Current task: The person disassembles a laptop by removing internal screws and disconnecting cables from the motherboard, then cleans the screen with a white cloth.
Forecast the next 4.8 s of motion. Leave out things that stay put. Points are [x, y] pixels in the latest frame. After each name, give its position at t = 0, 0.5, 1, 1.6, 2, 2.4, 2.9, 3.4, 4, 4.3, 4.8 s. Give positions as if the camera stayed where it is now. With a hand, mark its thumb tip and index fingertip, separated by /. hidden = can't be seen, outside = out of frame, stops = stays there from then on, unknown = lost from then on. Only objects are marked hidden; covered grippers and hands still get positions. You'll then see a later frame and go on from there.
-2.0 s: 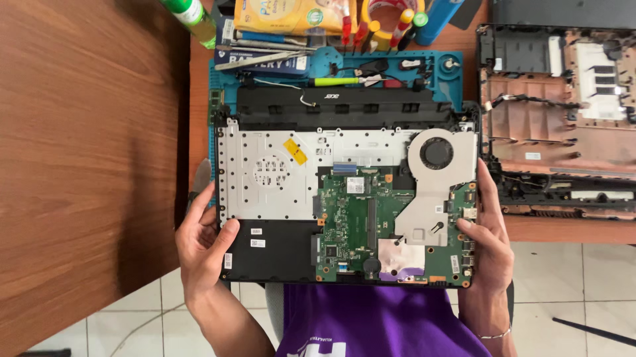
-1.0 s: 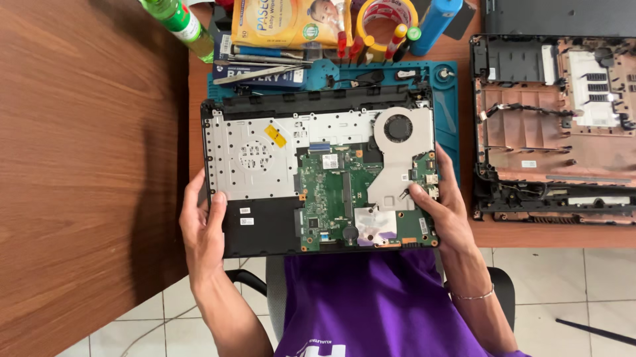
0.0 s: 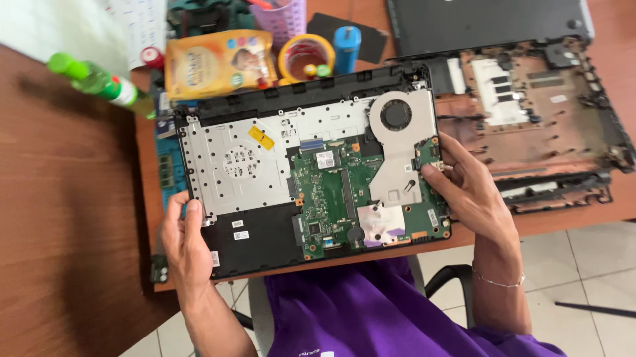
laptop chassis with green motherboard: [312, 175] [376, 154] [455, 148] [477, 139] [476, 139] [483, 135] [500, 117] stops
black Acer laptop screen: [290, 189] [290, 189] [290, 189] [290, 189] [290, 189] [290, 189] [290, 189] [290, 189] [290, 189] [291, 204] [299, 204]
left hand: [193, 202]/[203, 199] [266, 165]/[273, 180] [380, 138]/[377, 158] [415, 124]/[402, 146] [414, 123]/[399, 141] [417, 130]/[399, 142] [369, 158]/[366, 156] [265, 203]/[265, 199] [219, 224]/[206, 213] [199, 223]/[195, 212] [191, 222]/[192, 211]
right hand: [424, 169]/[423, 135] [503, 149]/[504, 113] [593, 115]/[595, 91] [623, 103]/[631, 84] [616, 105]/[624, 87] [598, 107]/[621, 83] [537, 127]/[552, 93] [393, 199]/[392, 173] [361, 199]/[377, 158] [368, 186]/[379, 149] [368, 185]/[375, 157]

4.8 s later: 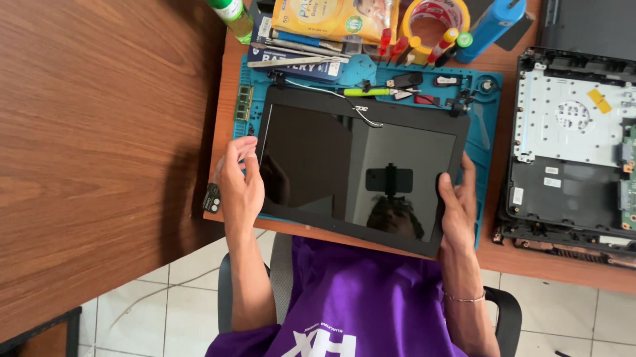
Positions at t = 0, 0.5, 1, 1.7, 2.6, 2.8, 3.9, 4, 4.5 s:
black Acer laptop screen: [360, 171] [370, 182] [373, 192] [366, 193] [355, 175] [354, 174] [293, 141] [294, 154] [345, 172]
left hand: [249, 150]/[253, 139] [250, 171]/[245, 158] [260, 147]/[241, 129] [260, 166]/[267, 172] [240, 156]/[241, 159] [244, 140]/[246, 142] [202, 121]/[220, 130] [212, 108]/[226, 125] [297, 96]/[305, 99]
right hand: [442, 176]/[456, 149] [465, 188]/[473, 163] [466, 197]/[474, 175] [467, 192]/[453, 177] [471, 181]/[473, 155] [476, 177]/[471, 151] [450, 234]/[421, 212] [450, 211]/[428, 208] [416, 178]/[407, 158]

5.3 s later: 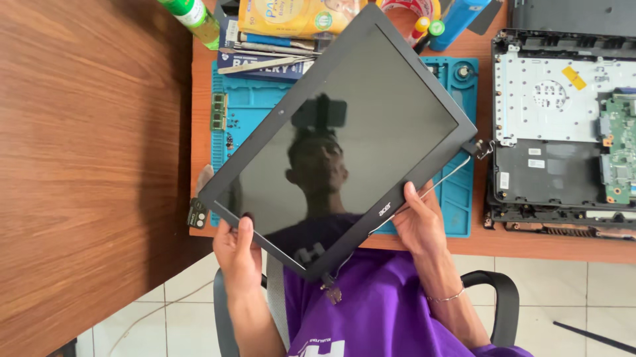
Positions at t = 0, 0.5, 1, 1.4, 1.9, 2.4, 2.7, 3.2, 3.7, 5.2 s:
black Acer laptop screen: [338, 147] [316, 157] [346, 195] [354, 184] [350, 179] [350, 178] [349, 177] [349, 175] [333, 180] [345, 172]
flat metal pry blade with black handle: [201, 198] [201, 198] [201, 198] [201, 198] [201, 198] [201, 198] [201, 198] [201, 198] [197, 185] [355, 138]
left hand: [246, 221]/[243, 201] [201, 171]/[211, 184] [249, 160]/[255, 159] [265, 160]/[253, 143] [260, 146]/[241, 138] [267, 147]/[248, 137] [270, 148]/[248, 138] [263, 149]/[246, 134] [203, 196]/[188, 181] [346, 146]/[343, 134]
right hand: [410, 188]/[407, 164] [490, 202]/[436, 175] [441, 192]/[454, 164] [443, 181]/[456, 154] [433, 180]/[460, 150] [427, 172]/[455, 143] [425, 170]/[453, 141] [420, 168]/[443, 134] [390, 144]/[387, 111] [394, 119]/[393, 105]

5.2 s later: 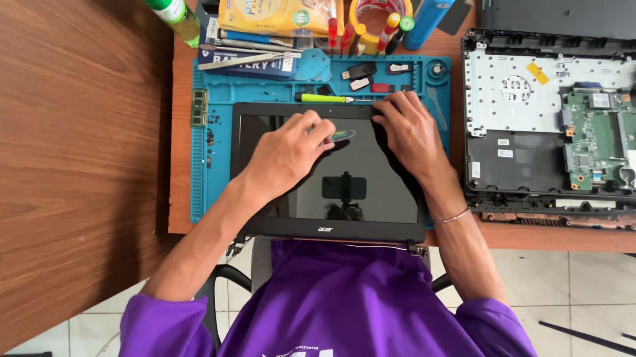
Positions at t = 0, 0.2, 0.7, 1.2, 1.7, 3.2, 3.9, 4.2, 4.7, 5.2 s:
flat metal pry blade with black handle: [339, 137] [351, 132] [348, 131] [347, 132] [346, 129] [328, 124] [300, 126] [276, 124] [270, 123] [263, 125]
left hand: [331, 145]/[326, 133] [343, 144]/[342, 120] [335, 145]/[353, 126] [339, 151]/[351, 128] [345, 147]/[354, 124] [334, 137]/[332, 121] [304, 140]/[299, 123] [282, 134]/[274, 120] [276, 133]/[265, 125] [271, 134]/[261, 126]
right hand: [377, 118]/[376, 105] [376, 119]/[376, 106] [375, 120]/[375, 106] [378, 119]/[376, 104] [375, 122]/[375, 105] [355, 118]/[356, 103] [347, 119]/[347, 106] [346, 122]/[346, 106] [306, 124]/[299, 105] [286, 121]/[295, 108]

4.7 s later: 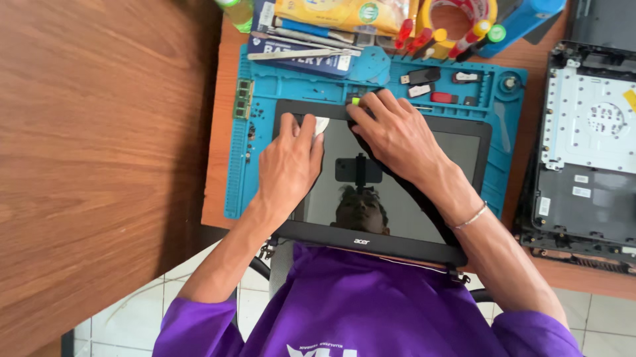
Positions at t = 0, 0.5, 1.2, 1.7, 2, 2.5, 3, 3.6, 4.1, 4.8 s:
flat metal pry blade with black handle: [318, 126] [310, 126] [298, 123] [286, 122] [289, 121] [288, 125] [288, 122] [285, 128] [274, 131] [331, 134]
left hand: [322, 136]/[312, 126] [316, 136]/[307, 126] [304, 133]/[295, 122] [297, 125]/[284, 121] [295, 123]/[284, 118] [293, 132]/[280, 124] [293, 133]/[284, 126] [293, 144]/[278, 142] [275, 141]/[261, 139] [329, 148]/[318, 133]
right hand: [357, 131]/[352, 110] [333, 123]/[345, 111] [326, 120]/[336, 106] [322, 120]/[329, 106] [314, 117]/[322, 104] [324, 122]/[329, 109] [370, 127]/[371, 117] [383, 128]/[388, 118] [385, 129]/[392, 118] [369, 129]/[368, 112]

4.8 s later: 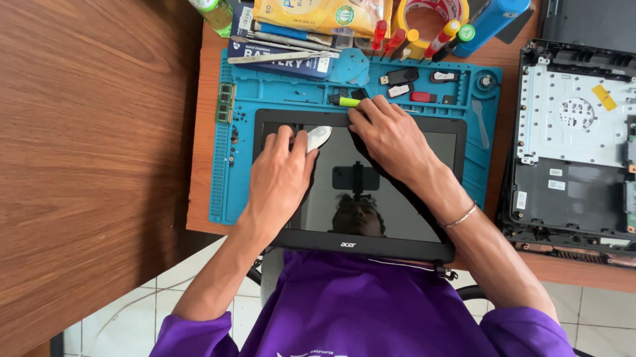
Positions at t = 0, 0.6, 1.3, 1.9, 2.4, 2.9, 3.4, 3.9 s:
flat metal pry blade with black handle: [316, 138] [319, 135] [313, 131] [307, 134] [299, 132] [293, 131] [283, 133] [279, 131]
left hand: [315, 152]/[303, 137] [324, 143]/[309, 138] [319, 136]/[302, 133] [308, 152]/[301, 143] [303, 142]/[295, 142] [300, 140]/[288, 141] [288, 142]/[277, 140] [282, 142]/[273, 135]
right hand: [353, 133]/[352, 116] [347, 129]/[344, 112] [344, 125]/[346, 115] [335, 126]/[336, 116] [329, 129]/[333, 116] [323, 120]/[328, 114] [314, 125]/[322, 113] [312, 121]/[316, 115]

